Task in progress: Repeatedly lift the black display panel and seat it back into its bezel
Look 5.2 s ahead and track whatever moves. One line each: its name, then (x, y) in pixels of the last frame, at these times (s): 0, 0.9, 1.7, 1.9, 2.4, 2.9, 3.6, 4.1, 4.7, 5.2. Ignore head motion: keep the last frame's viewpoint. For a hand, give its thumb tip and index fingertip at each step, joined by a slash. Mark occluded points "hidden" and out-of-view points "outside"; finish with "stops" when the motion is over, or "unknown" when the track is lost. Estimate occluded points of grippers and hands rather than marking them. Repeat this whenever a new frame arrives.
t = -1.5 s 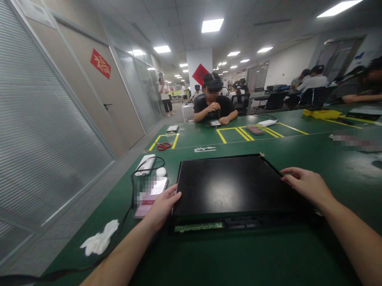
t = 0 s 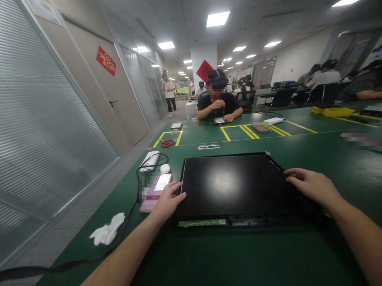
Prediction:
left hand: (186, 193)/(185, 185) (188, 198)/(187, 184) (189, 218)/(199, 202) (188, 219)/(198, 205) (188, 219)/(200, 208) (185, 198)/(187, 185) (178, 201)/(187, 185) (181, 190)/(180, 176) (183, 189)/(179, 178) unknown

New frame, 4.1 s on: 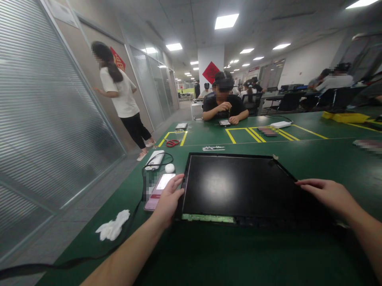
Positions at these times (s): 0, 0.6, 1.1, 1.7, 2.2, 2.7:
black display panel: (245, 184) (245, 183) (245, 182) (245, 180) (248, 175) (256, 171)
right hand: (300, 184)/(297, 185) (300, 185)/(297, 185) (300, 185)/(296, 184) (299, 185)/(296, 183) (298, 178)/(297, 179) (331, 176)/(324, 171)

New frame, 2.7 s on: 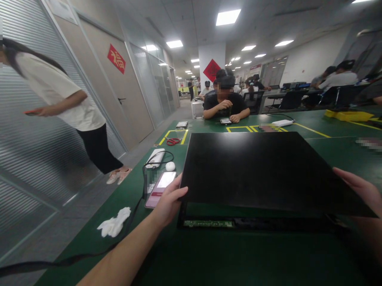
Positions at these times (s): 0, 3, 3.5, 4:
left hand: (188, 187)/(193, 169) (202, 209)/(196, 181) (186, 180)/(183, 174) (186, 184)/(189, 170)

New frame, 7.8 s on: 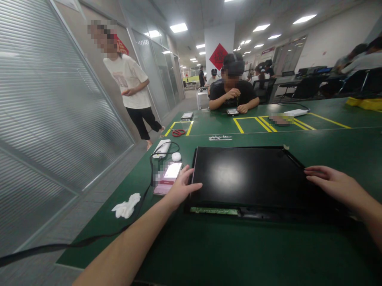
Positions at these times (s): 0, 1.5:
left hand: (202, 185)/(198, 171) (197, 205)/(210, 191)

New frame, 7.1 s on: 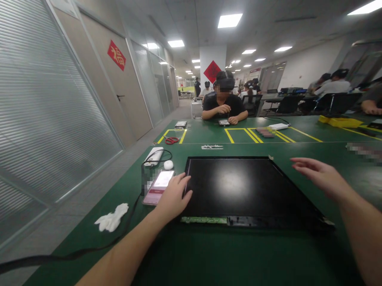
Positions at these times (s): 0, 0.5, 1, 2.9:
left hand: (190, 192)/(192, 180) (182, 192)/(188, 179) (185, 187)/(183, 175) (191, 192)/(191, 176)

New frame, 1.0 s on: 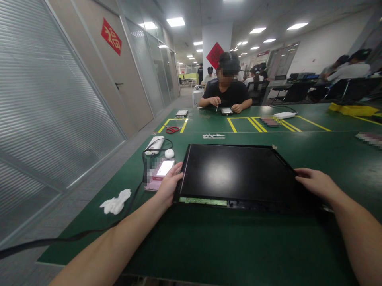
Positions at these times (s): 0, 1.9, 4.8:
left hand: (185, 175)/(183, 163) (191, 179)/(191, 164) (203, 208)/(210, 197)

